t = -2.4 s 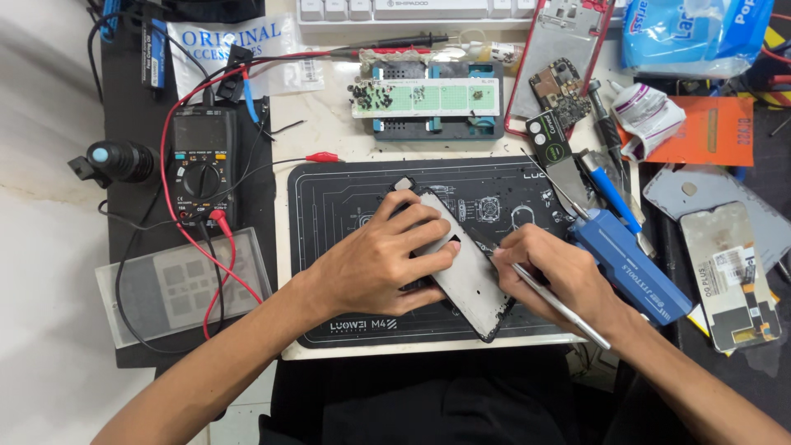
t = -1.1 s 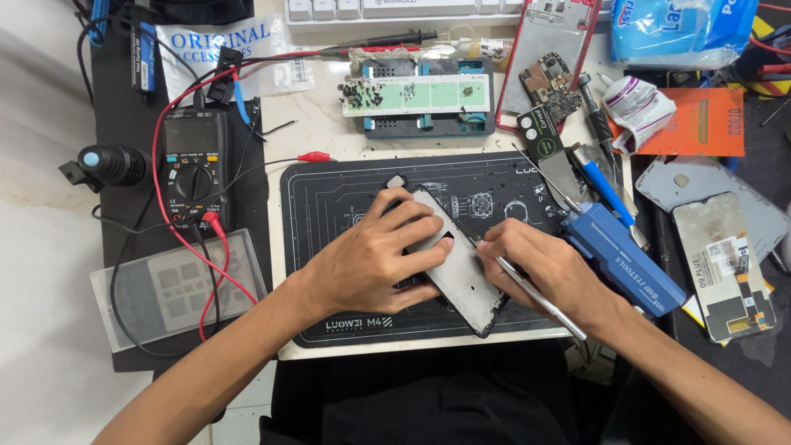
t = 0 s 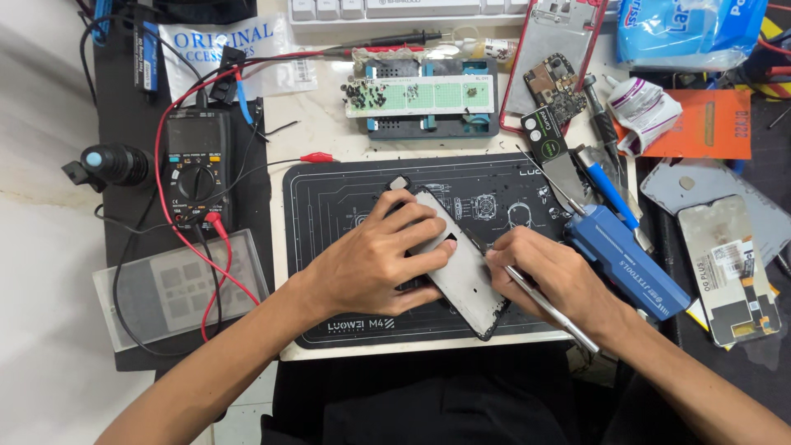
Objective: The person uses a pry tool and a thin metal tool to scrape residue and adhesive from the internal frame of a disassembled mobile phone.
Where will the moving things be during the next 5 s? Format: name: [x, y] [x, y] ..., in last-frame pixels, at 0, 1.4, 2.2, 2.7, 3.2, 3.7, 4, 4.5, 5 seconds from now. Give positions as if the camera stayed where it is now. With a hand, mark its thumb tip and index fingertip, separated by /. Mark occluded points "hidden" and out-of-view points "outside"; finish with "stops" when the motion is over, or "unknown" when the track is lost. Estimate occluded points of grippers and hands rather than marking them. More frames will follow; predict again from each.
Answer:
silver metal scraper knife: [535, 295] [524, 308] [520, 295] [526, 303] [520, 293] [515, 289] stops
right hand: [491, 278]/[499, 259] [491, 282]/[495, 265] [485, 277]/[496, 258] [482, 284]/[491, 261] [484, 277]/[492, 259] [480, 269]/[493, 256] [479, 268]/[491, 255] [477, 266]/[486, 250] [473, 267]/[480, 248]

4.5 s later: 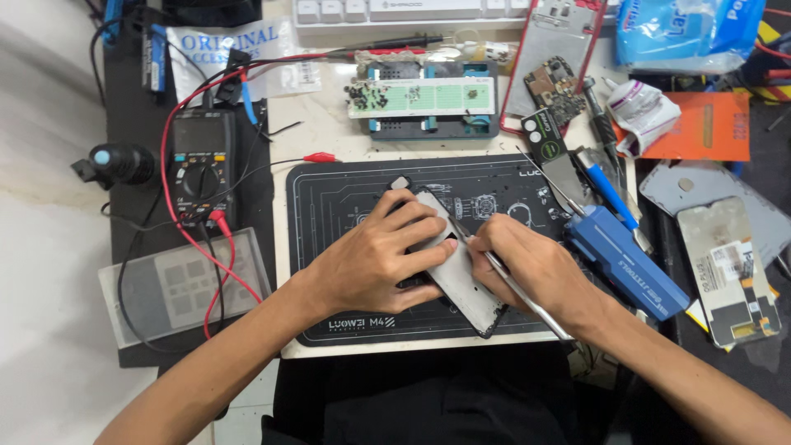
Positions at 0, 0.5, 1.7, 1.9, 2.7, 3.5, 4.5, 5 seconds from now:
grey phone frame with black rim: [452, 262] [452, 263] [456, 273] [460, 276] [462, 275] [459, 274] [458, 279] [463, 281]
silver metal scraper knife: [510, 281] [512, 283] [516, 260] [520, 241] [490, 239] [477, 237] [500, 216] [523, 214]
left hand: [435, 293]/[450, 250] [436, 296]/[451, 250] [433, 301]/[450, 262] [428, 274]/[452, 256] stops
right hand: [476, 262]/[484, 246] [472, 263]/[478, 244] [484, 236]/[478, 222] [483, 229]/[477, 211] [464, 233]/[473, 218] [461, 240]/[463, 220] [473, 213]/[480, 199] [469, 203]/[501, 197]

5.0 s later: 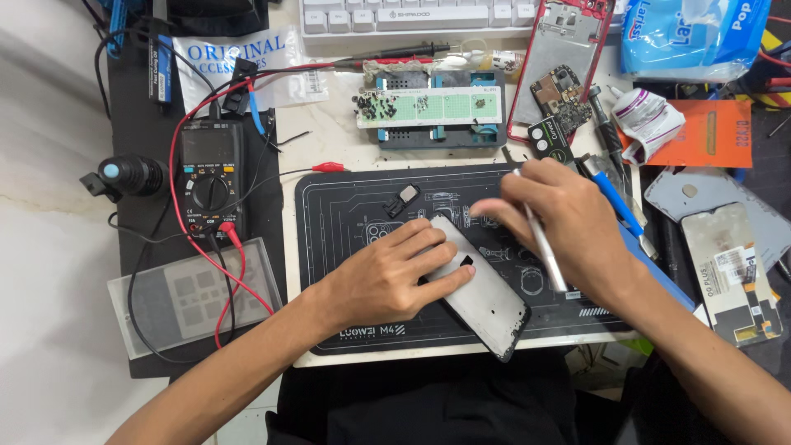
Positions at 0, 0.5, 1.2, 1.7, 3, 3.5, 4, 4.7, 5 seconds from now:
silver metal scraper knife: [534, 221] [552, 223] [546, 292] [540, 294] [529, 292] [523, 290] [517, 287] [527, 299] [527, 299]
right hand: [480, 210]/[512, 204] [503, 204]/[496, 211] [505, 269]/[503, 246] [495, 272]/[505, 258] [490, 289]/[500, 270] [491, 287]/[499, 269] [486, 278]/[491, 262] [493, 287]/[500, 271] [492, 285]/[499, 268]

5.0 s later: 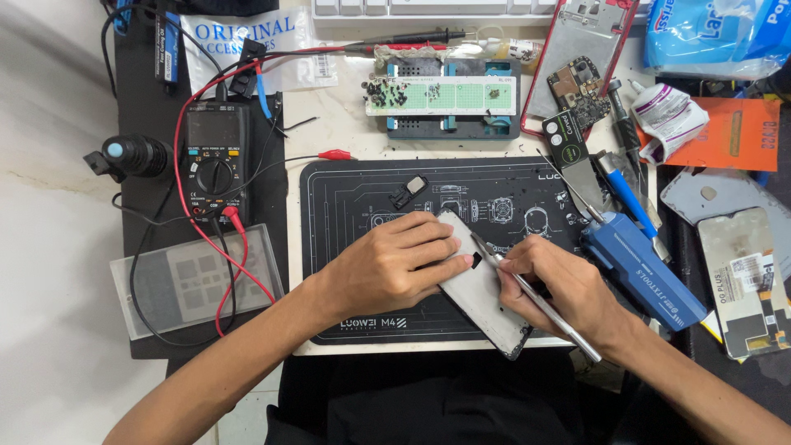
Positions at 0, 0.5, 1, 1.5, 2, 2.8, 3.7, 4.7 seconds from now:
silver metal scraper knife: [535, 298] [524, 291] [528, 294] [525, 291] [519, 284] [519, 282] [528, 300] [525, 304]

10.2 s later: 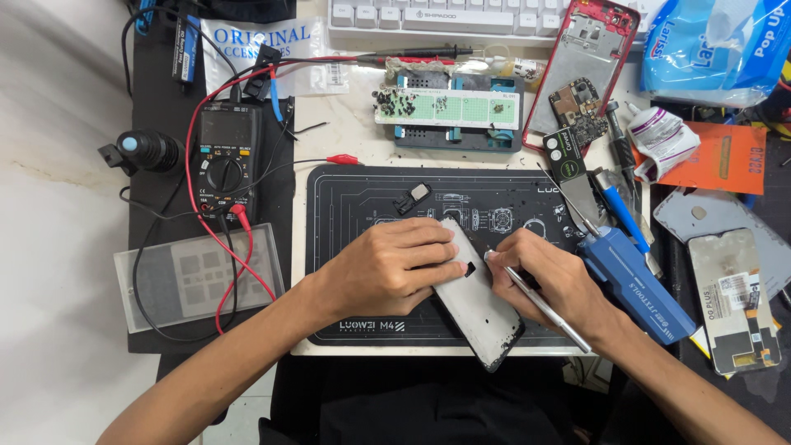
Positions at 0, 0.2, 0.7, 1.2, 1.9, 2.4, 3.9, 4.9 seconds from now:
silver metal scraper knife: [529, 293] [529, 293] [520, 286] [521, 290] [517, 289] [520, 291] [511, 284] [505, 287]
right hand: [493, 272]/[495, 258] [493, 275]/[495, 258] [484, 270]/[491, 257] [487, 273]/[493, 259] [481, 270]/[493, 260] [484, 270]/[492, 258] [476, 260]/[491, 258] [478, 273]/[484, 254]

